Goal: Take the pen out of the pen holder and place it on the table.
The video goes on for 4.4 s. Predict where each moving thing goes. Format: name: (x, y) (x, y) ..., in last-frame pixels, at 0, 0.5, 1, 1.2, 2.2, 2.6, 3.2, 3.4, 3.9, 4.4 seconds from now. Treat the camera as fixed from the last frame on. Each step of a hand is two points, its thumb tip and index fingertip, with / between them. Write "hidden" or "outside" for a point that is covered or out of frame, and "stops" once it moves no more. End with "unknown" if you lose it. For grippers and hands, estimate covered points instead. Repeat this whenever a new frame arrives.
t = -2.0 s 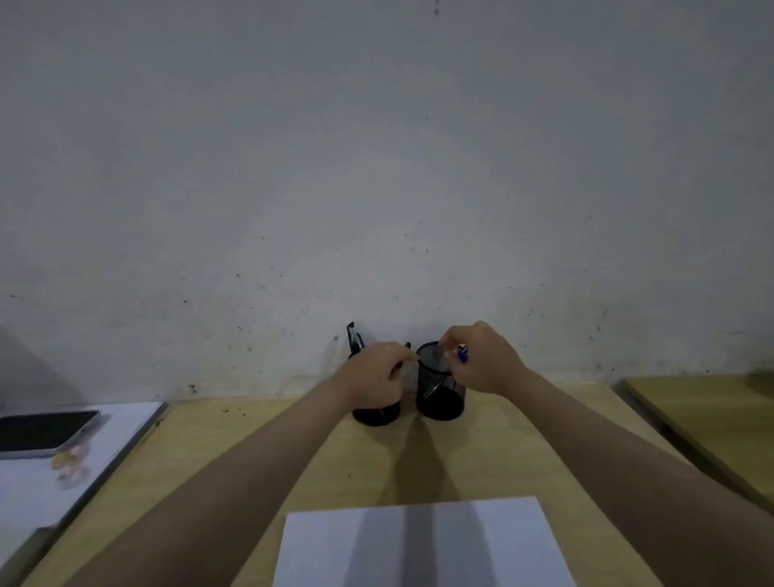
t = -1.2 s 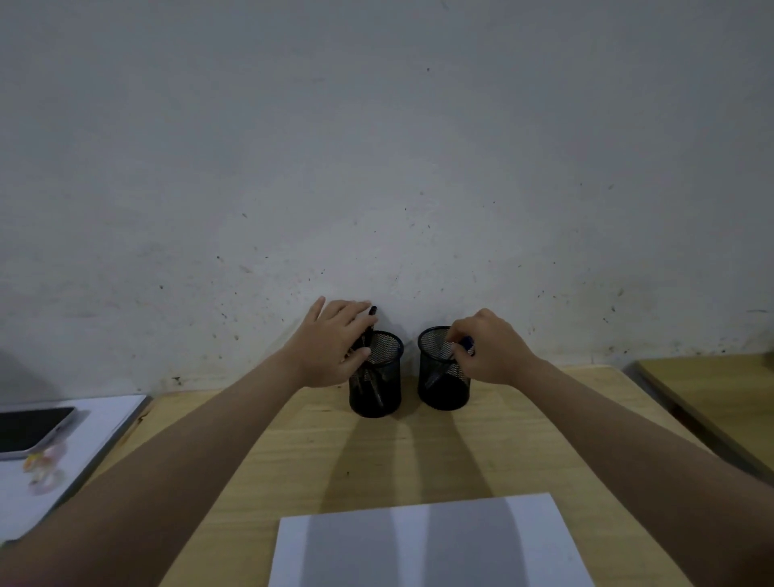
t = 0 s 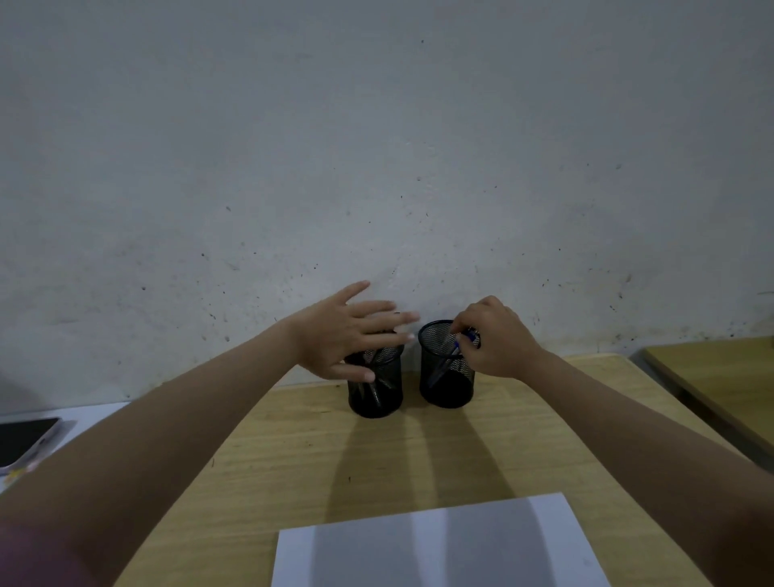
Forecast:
bunch of black pens: (374, 370) (360, 370) (358, 371) (362, 369) (357, 339) (329, 457) (351, 513) (344, 497) (341, 484) (332, 481)
pair of blue pens: (456, 352) (454, 351) (461, 351) (464, 349) (495, 336) (504, 347) (457, 481) (444, 464) (442, 453) (445, 493)
black pen: hidden hidden hidden hidden hidden hidden (372, 471) (363, 468) (352, 457) (353, 457)
left hand: (377, 369)/(411, 329) (364, 371)/(345, 331) (356, 384)/(343, 331) (355, 382)/(343, 332) (357, 336)/(329, 296) (331, 394)/(324, 343) (351, 469)/(352, 432) (347, 464)/(353, 429) (325, 444)/(342, 423) (308, 459)/(323, 434)
right hand: (462, 337)/(455, 333) (461, 339)/(456, 336) (464, 336)/(460, 333) (463, 333)/(466, 332) (480, 317)/(482, 313) (497, 305)/(499, 298) (471, 438)/(468, 427) (471, 436)/(462, 424) (479, 427)/(465, 422) (398, 457)/(385, 448)

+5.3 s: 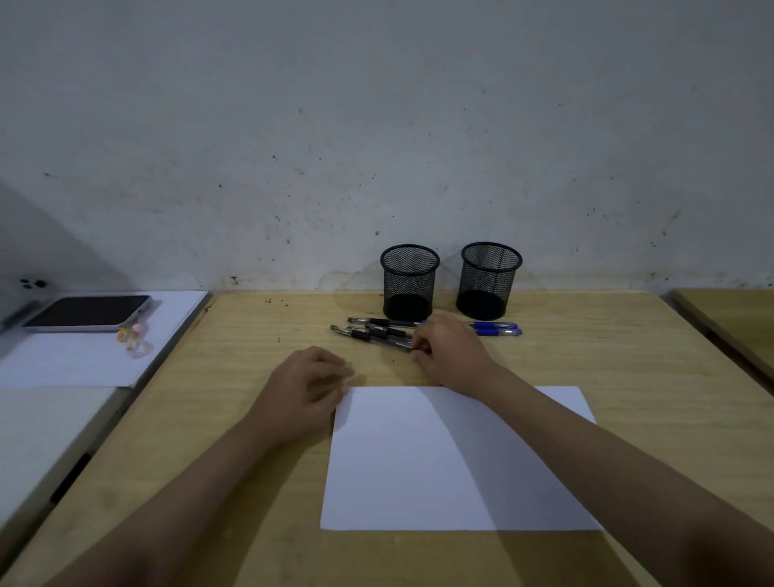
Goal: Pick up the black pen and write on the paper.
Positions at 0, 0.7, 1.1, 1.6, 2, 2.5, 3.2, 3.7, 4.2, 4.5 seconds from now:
black pen: (377, 339) (403, 322) (435, 295) (532, 276) (508, 312) (443, 343) (402, 360) stops
pen cap: hidden hidden hidden (345, 360) (325, 360) (333, 373) stops
left hand: (346, 384)/(355, 372) (359, 355)/(361, 338) (400, 343)/(396, 319) (345, 362)/(352, 371) (329, 362)/(325, 348) (345, 397)/(341, 374) (342, 439)/(347, 390) (335, 445)/(343, 388) stops
right hand: (412, 349)/(413, 347) (441, 295)/(439, 284) (423, 296)/(415, 307) (507, 273)/(499, 275) (476, 309)/(474, 310) (409, 338)/(415, 345) (362, 358)/(379, 367) (365, 364)/(381, 373) stops

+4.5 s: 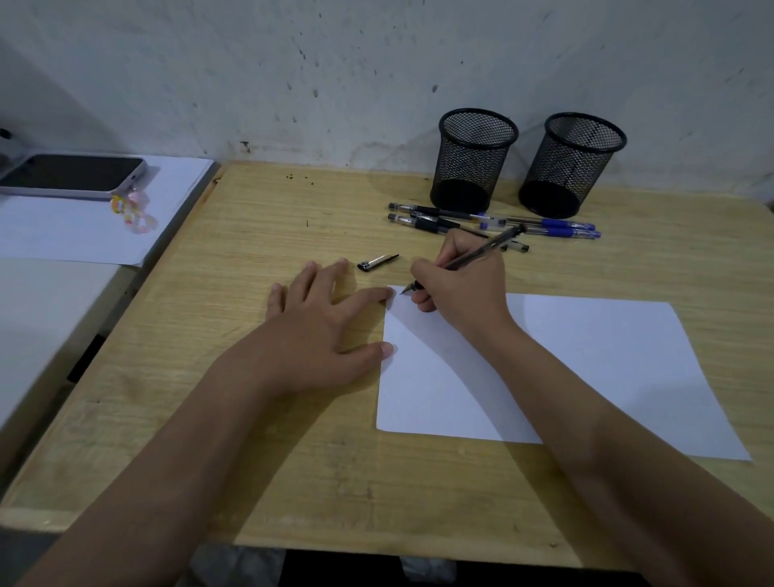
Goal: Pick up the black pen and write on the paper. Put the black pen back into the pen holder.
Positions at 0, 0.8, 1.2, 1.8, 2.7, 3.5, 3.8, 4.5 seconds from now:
black pen: (464, 260) (469, 261) (504, 253) (500, 238) (594, 212) outside outside hidden
pen cap: (377, 261) (377, 261) (377, 261) (385, 253) (487, 229) hidden hidden hidden
left hand: (389, 347)/(392, 284) (388, 347)/(391, 285) (392, 346)/(393, 289) (381, 253)/(384, 242) (467, 240)/(478, 221) outside outside outside
right hand: (419, 265)/(439, 269) (426, 263)/(447, 270) (453, 241)/(475, 251) (477, 194)/(453, 224) (558, 206)/(547, 205) outside outside outside

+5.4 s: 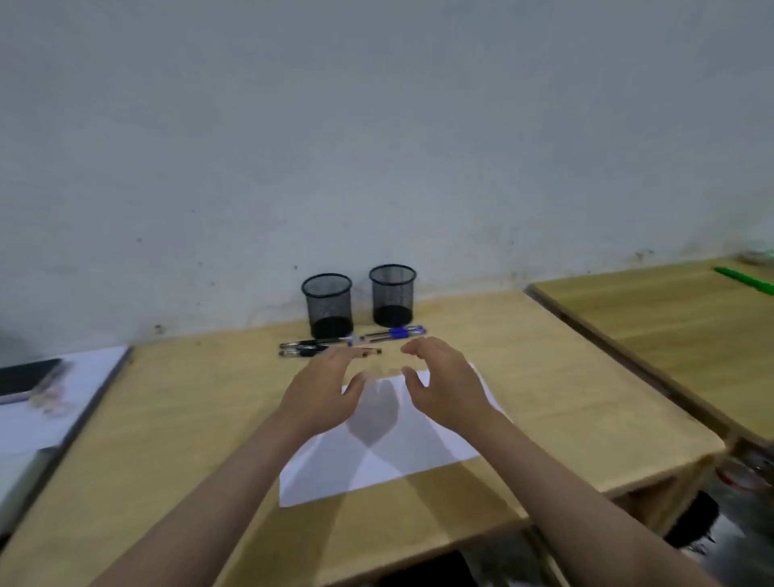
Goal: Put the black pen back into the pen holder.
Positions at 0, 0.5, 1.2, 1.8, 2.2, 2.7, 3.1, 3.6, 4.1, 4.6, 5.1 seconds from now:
black pen: (312, 352) (316, 349) (311, 353) (345, 336) (362, 332) (427, 302) (414, 334) (331, 357) (321, 361) (316, 362) (316, 365)
pen cap: hidden hidden hidden hidden hidden (239, 368) (278, 372) stops
left hand: (363, 371)/(362, 348) (288, 408)/(294, 396) (271, 399)/(270, 382) (294, 364)/(298, 349) (312, 364)/(319, 350) (240, 374)/(240, 364) (277, 379)/(276, 375) (285, 417)/(281, 401) stops
right hand: (407, 367)/(402, 348) (349, 352)/(340, 350) (350, 354)/(344, 354) (356, 332)/(400, 293) (348, 329)/(345, 338) (411, 297)/(408, 304) (378, 332)/(384, 336) (299, 360)/(302, 369) (288, 368)/(308, 382) (288, 373)/(304, 387) (291, 380)/(303, 388)

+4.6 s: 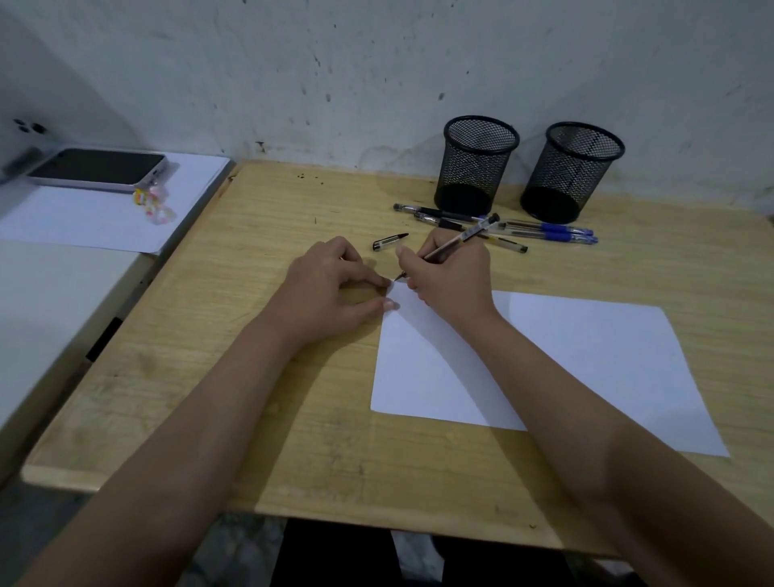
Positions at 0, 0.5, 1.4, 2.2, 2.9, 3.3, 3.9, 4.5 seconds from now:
black pen: (447, 247) (446, 250) (449, 249) (481, 242) (506, 215) (539, 212) (565, 205) (519, 182)
pen cap: (389, 241) (389, 241) (389, 241) (389, 241) (405, 223) (419, 220) (468, 213) hidden
left hand: (400, 302)/(391, 280) (393, 303)/(392, 277) (394, 303)/(393, 276) (389, 296)/(393, 277) (406, 226)/(405, 221) (429, 223)/(432, 209) (449, 216)/(467, 196) (467, 170)/(480, 155)
right hand: (403, 249)/(419, 272) (405, 258)/(418, 273) (411, 257)/(424, 271) (431, 230)/(445, 251) (475, 205)/(479, 213) (499, 203)/(509, 213) (520, 206)/(529, 209) (506, 196)/(502, 157)

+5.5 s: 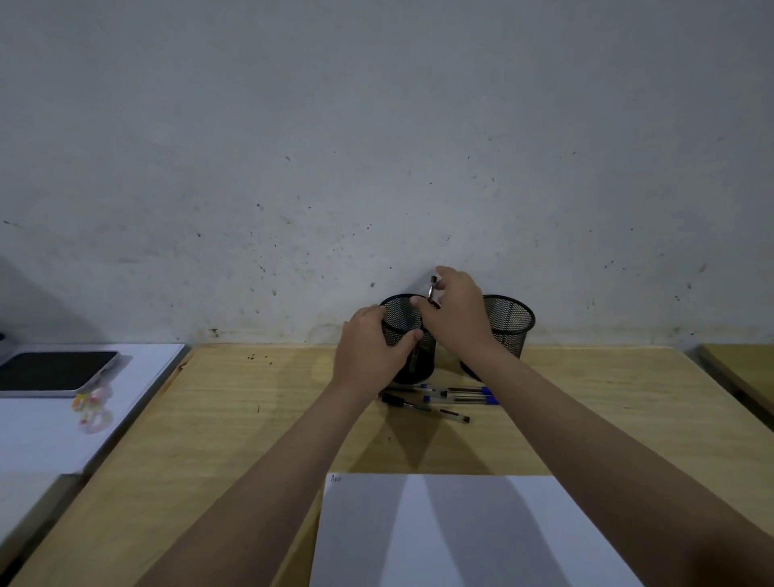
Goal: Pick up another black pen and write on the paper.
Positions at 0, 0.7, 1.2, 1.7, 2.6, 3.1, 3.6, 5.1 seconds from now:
black pen: (429, 303) (418, 324) stops
black pen: (424, 408) (404, 405) (407, 410) (384, 452) (534, 393) (490, 422) (411, 458) (404, 457)
pen cap: hidden hidden hidden hidden (291, 438) (324, 444) stops
left hand: (419, 326)/(392, 312) (369, 485)/(340, 414) (360, 517)/(342, 445) (331, 459)/(332, 439) (296, 435)/(294, 416) (313, 446)/(305, 407) (322, 525)/(329, 476) (318, 528)/(331, 472)
right hand: (412, 296)/(435, 269) (443, 409)/(442, 404) (455, 416)/(443, 407) (442, 437)/(433, 430) (499, 382)/(497, 391) (459, 413)/(456, 414) (357, 446)/(375, 456) (367, 453)/(381, 466)

